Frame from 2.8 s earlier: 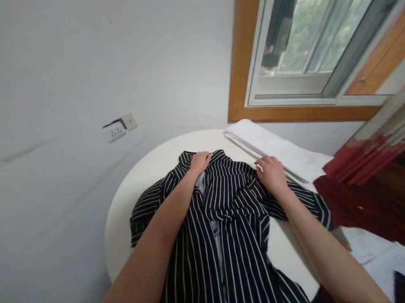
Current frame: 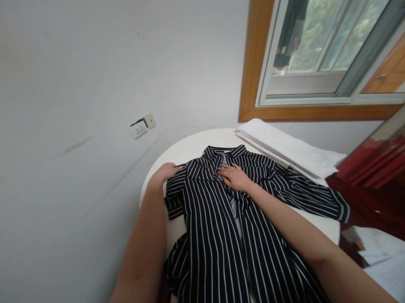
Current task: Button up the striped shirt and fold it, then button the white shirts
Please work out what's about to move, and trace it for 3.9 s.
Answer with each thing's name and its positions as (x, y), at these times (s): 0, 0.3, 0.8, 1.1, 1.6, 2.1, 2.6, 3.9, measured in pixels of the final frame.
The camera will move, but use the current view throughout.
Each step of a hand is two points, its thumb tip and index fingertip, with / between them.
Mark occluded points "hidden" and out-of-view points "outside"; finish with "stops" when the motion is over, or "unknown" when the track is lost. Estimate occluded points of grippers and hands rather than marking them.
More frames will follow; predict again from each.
left hand: (183, 168)/(177, 175) (181, 164)/(176, 173) (181, 167)/(177, 175) (182, 164)/(179, 173) (179, 164)/(176, 173) (174, 167)/(168, 171) (180, 169)/(174, 170) (178, 159)/(177, 153)
right hand: (223, 178)/(216, 175) (223, 178)/(219, 175) (228, 166)/(225, 167) (220, 165)/(225, 169) (230, 154)/(232, 160) (227, 173)/(226, 173) (226, 174)/(224, 170) (225, 178)/(222, 172)

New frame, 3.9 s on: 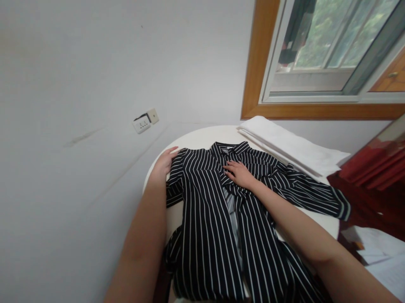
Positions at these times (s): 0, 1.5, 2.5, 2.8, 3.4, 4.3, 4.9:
left hand: (180, 154)/(179, 147) (215, 160)/(212, 154) (228, 200)/(215, 199) (221, 197)/(211, 202) (224, 191)/(211, 197) (202, 188)/(200, 178) (198, 187)/(199, 176)
right hand: (226, 173)/(223, 167) (230, 168)/(230, 160) (239, 204)/(247, 205) (242, 209)/(251, 212) (227, 185)/(230, 190) (222, 177)/(227, 178) (232, 168)/(234, 170)

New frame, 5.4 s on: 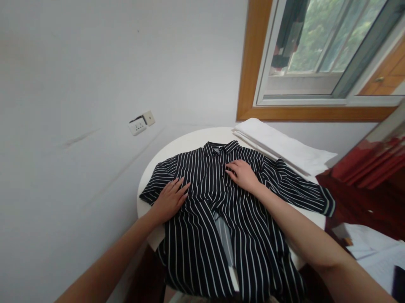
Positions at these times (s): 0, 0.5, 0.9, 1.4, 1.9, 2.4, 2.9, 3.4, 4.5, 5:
black and white striped shirt: (221, 210) (223, 223) (223, 223) (222, 216) (222, 218) (226, 222) (227, 223) (227, 221) (226, 217) (227, 216)
left hand: (187, 195)/(190, 184) (186, 199)/(184, 196) (217, 171)/(216, 171) (216, 165)/(217, 161) (217, 169)/(220, 164) (220, 175)/(222, 169) (219, 166)/(221, 161) stops
right hand: (227, 174)/(226, 169) (235, 199)/(229, 185) (225, 167)/(223, 170) (227, 159)/(225, 156) (227, 162)/(224, 157) (232, 169)/(230, 159) (231, 167)/(227, 161) (228, 166)/(226, 161) (229, 166)/(225, 161) (228, 162)/(229, 163)

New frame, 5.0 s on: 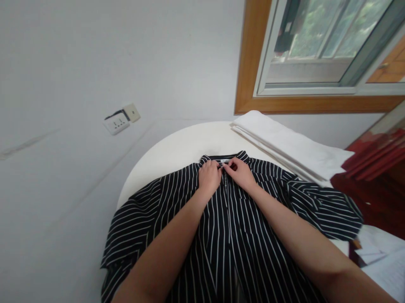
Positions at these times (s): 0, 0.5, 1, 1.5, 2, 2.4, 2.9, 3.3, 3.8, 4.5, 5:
right hand: (229, 167)/(230, 168) (228, 167)/(236, 161) (227, 168)/(228, 170) (228, 168)/(225, 168) (227, 168)/(225, 167) (228, 169)/(225, 167) (227, 169)/(223, 168) (224, 171)/(223, 168) stops

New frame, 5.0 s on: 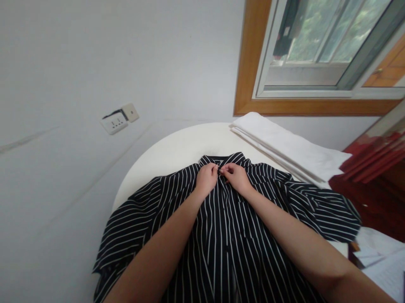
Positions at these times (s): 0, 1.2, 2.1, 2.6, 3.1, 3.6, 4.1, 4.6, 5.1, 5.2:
black and white striped shirt: (226, 237) (225, 236) (225, 237) (225, 237) (227, 237) (223, 226) (224, 230) (226, 229) (227, 222) (227, 220)
left hand: (216, 167)/(218, 171) (218, 171)/(219, 172) (216, 168)/(216, 166) (202, 161)/(201, 156) (198, 159)/(194, 162) (200, 151)/(197, 152) (207, 156)/(205, 155) (217, 178)/(218, 170) (215, 169)/(217, 162) (216, 169)/(218, 163)
right hand: (221, 171)/(221, 171) (224, 170)/(222, 171) (226, 171)/(221, 167) (242, 162)/(239, 156) (237, 159)/(241, 162) (237, 149)/(238, 146) (233, 156)/(229, 154) (224, 185)/(225, 170) (225, 170)/(228, 159) (228, 168)/(228, 159)

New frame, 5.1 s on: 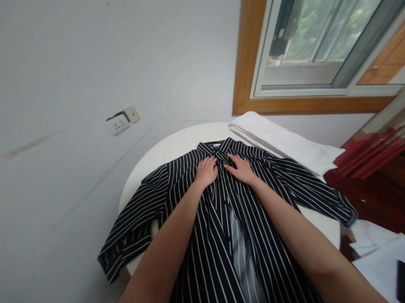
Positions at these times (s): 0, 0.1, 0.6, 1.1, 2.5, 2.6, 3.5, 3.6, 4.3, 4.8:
left hand: (215, 166)/(217, 160) (216, 167)/(217, 160) (216, 165)/(217, 164) (219, 166)/(217, 165) (216, 162)/(217, 166) (216, 162)/(217, 166) (217, 160)/(216, 167) stops
right hand: (225, 167)/(227, 156) (227, 165)/(227, 157) (226, 165)/(226, 164) (226, 162)/(223, 162) (223, 165)/(221, 164) (222, 165)/(220, 165) (221, 165)/(219, 165) (221, 166)/(218, 165) (222, 167)/(218, 166) (221, 170)/(219, 168)

